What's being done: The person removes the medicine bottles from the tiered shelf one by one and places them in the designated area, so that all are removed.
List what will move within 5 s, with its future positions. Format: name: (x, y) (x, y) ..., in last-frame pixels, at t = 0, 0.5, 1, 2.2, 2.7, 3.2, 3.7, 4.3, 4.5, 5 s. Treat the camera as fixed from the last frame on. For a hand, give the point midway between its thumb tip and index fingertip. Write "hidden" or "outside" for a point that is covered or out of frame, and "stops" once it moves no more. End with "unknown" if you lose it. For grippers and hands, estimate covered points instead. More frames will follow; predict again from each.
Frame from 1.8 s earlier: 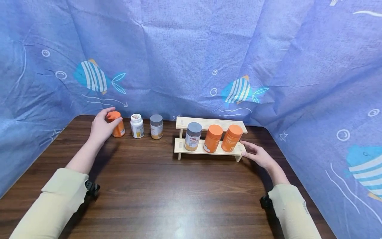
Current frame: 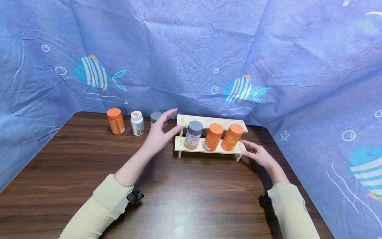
gray-capped medicine bottle: (194, 135) (194, 135) (194, 136) (189, 135) (182, 135) (171, 133) (159, 134) (156, 138) stops
left hand: (178, 118) (190, 122) (196, 126) (192, 127) (184, 127) (173, 126) (160, 127) (155, 131) stops

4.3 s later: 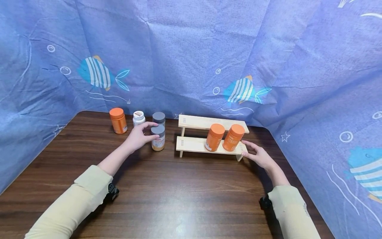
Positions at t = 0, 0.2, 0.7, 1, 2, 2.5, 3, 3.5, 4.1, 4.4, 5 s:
left hand: (158, 130) (158, 131) (159, 129) (164, 125) (190, 119) (202, 122) (212, 127) (219, 130) stops

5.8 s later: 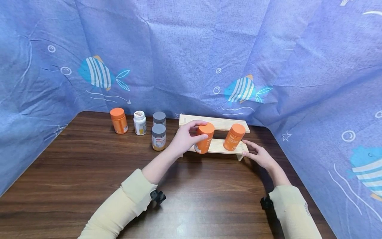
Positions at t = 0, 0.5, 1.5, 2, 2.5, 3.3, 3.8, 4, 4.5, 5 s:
orange medicine bottle: (204, 139) (195, 138) (170, 132) (152, 129) (141, 128) (138, 132) (140, 135) stops
left hand: (208, 130) (199, 129) (169, 123) (148, 120) (137, 121) (135, 125) (137, 129) (136, 129) (135, 126) (140, 120)

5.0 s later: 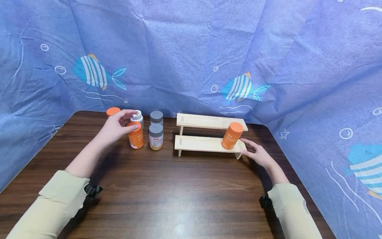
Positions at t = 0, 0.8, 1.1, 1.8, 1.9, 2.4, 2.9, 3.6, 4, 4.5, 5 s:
left hand: (137, 119) (156, 111) (164, 111) (186, 114) (189, 114) (203, 118) (218, 120) (233, 126) (238, 128) stops

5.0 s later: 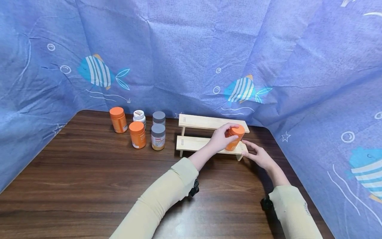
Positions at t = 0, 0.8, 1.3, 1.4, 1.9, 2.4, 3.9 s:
orange medicine bottle: (234, 137) (233, 139) (231, 138) (231, 138) (228, 138) (219, 134) (170, 123)
left hand: (240, 132) (238, 133) (237, 131) (237, 131) (235, 130) (224, 126) (169, 111)

